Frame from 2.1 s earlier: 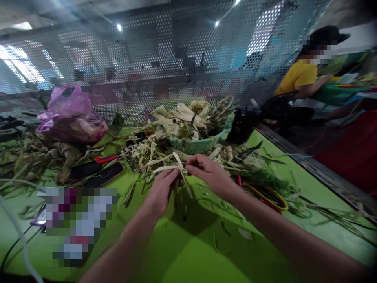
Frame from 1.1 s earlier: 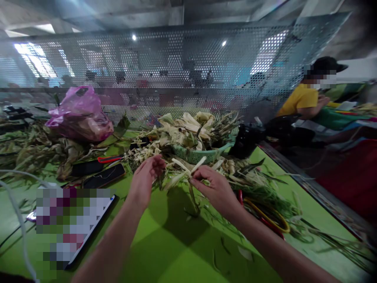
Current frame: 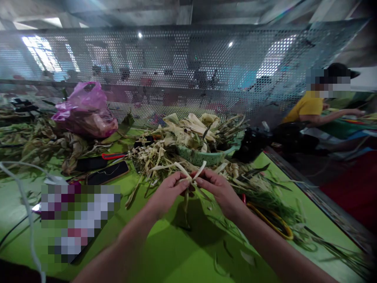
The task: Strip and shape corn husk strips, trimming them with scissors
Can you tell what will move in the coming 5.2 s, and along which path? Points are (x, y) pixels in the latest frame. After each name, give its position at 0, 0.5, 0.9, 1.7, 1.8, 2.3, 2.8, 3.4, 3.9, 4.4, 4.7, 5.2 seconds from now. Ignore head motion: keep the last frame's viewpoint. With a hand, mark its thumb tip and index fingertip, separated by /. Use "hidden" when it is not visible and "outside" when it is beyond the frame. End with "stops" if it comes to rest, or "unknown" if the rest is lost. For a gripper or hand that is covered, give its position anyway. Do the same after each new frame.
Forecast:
pale knotted corn husk strips: (192, 181) (195, 183) (191, 179) (194, 183) (194, 182) (194, 183) (193, 183) (184, 180) (182, 177) (186, 180) (188, 181) (181, 178)
left hand: (192, 180)/(193, 182) (196, 190)/(195, 190) (196, 185)/(190, 180) (194, 183)/(192, 186) (195, 185)/(194, 187) (197, 190)/(197, 190) (195, 186)/(194, 187) (185, 178)/(184, 177) (185, 177)/(183, 177) (188, 179)/(189, 180) (192, 183)/(192, 180) (185, 178)/(182, 181)
right hand: (196, 179)/(192, 177) (198, 176)/(200, 178) (192, 183)/(192, 181) (196, 179)/(196, 182) (197, 179)/(196, 182) (194, 183)/(194, 180) (194, 178)/(194, 178) (190, 184)/(192, 188) (181, 204)/(173, 203) (194, 184)/(191, 183) (195, 180)/(194, 180) (195, 191)/(186, 183)

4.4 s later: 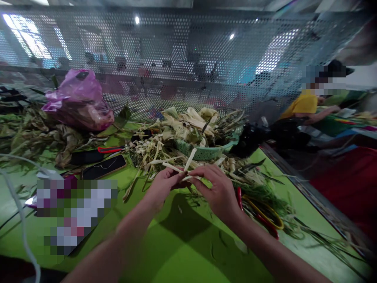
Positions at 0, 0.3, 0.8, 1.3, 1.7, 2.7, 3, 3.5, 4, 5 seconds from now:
left hand: (187, 173)/(188, 174) (191, 177)/(190, 174) (183, 172)/(181, 175) (193, 181)/(191, 183) (190, 177)/(193, 176) (187, 187)/(190, 191) (191, 178)/(191, 190) (189, 179)/(187, 185) (182, 174)/(184, 181) (187, 178)/(190, 180)

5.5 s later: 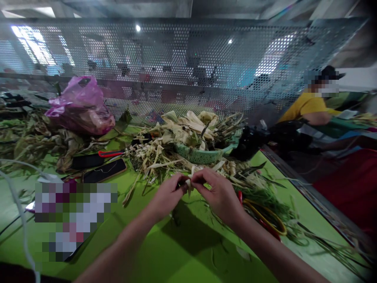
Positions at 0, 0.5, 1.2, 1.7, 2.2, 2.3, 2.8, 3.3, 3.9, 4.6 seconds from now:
pale knotted corn husk strips: (189, 182) (189, 182) (193, 177) (193, 176) (192, 181) (190, 179) (195, 182) (188, 176) (188, 175) (195, 183)
left hand: (188, 185)/(190, 187) (189, 183)/(193, 183) (186, 181)/(193, 181) (187, 183)/(191, 188) (193, 184)/(193, 194) (190, 181)/(190, 194) (194, 184)/(195, 192) (187, 177)/(187, 184) (185, 176)/(186, 183) (197, 190)/(200, 194)
right hand: (195, 183)/(192, 183) (196, 180)/(193, 173) (190, 182)/(193, 172) (196, 177)/(199, 174) (195, 185)/(193, 175) (196, 183)/(193, 171) (201, 171)/(202, 173) (193, 179)/(196, 190) (196, 177)/(194, 182) (197, 175)/(199, 175)

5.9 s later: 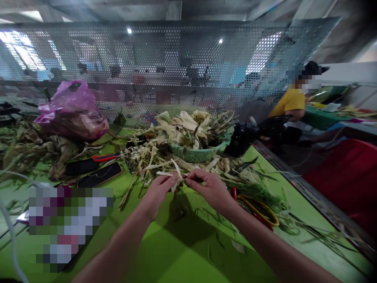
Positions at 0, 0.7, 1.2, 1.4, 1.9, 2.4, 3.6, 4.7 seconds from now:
right hand: (186, 179)/(188, 185) (179, 187)/(184, 190) (185, 187)/(188, 192) (187, 188)/(190, 193) (185, 185)/(189, 187) (187, 181)/(186, 182) (182, 183)/(185, 190) (186, 183)/(192, 189)

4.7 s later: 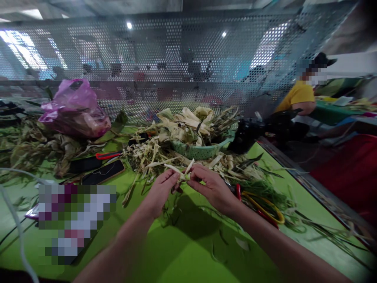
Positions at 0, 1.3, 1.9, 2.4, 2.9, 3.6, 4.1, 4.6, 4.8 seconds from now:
pale knotted corn husk strips: (183, 175) (187, 178) (189, 186) (179, 171) (181, 175) (182, 172) (184, 176) stops
left hand: (181, 173)/(184, 175) (189, 182)/(191, 184) (196, 192)/(197, 194) (179, 171)/(181, 173) (180, 172)/(179, 175) (183, 174)/(182, 176) (181, 180)/(185, 181) (187, 177)/(189, 178) (190, 180)/(190, 178)
right hand: (189, 181)/(196, 186) (192, 175)/(192, 168) (188, 179)/(191, 181) (188, 174)/(190, 181) (186, 179)/(191, 187) (187, 176)/(186, 176) (186, 177)/(185, 178) (189, 174)/(184, 173) (190, 173)/(190, 175)

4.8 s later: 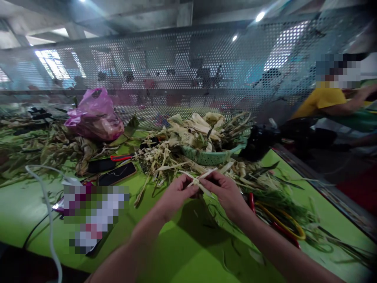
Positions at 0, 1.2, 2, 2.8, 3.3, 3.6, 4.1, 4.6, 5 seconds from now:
left hand: (201, 185)/(201, 183) (199, 187)/(199, 179) (199, 187)/(202, 189) (203, 197)/(201, 192) (201, 189)/(200, 187) (197, 186)/(196, 185) (199, 189)/(201, 189) (195, 182)/(193, 182) (194, 180)/(191, 180)
right hand: (201, 179)/(200, 181) (203, 184)/(198, 182) (202, 182)/(205, 171) (207, 175)/(213, 178) (201, 182)/(205, 182) (201, 181)/(203, 182) (203, 182)/(203, 179) (199, 182)/(201, 183) (196, 186)/(198, 187)

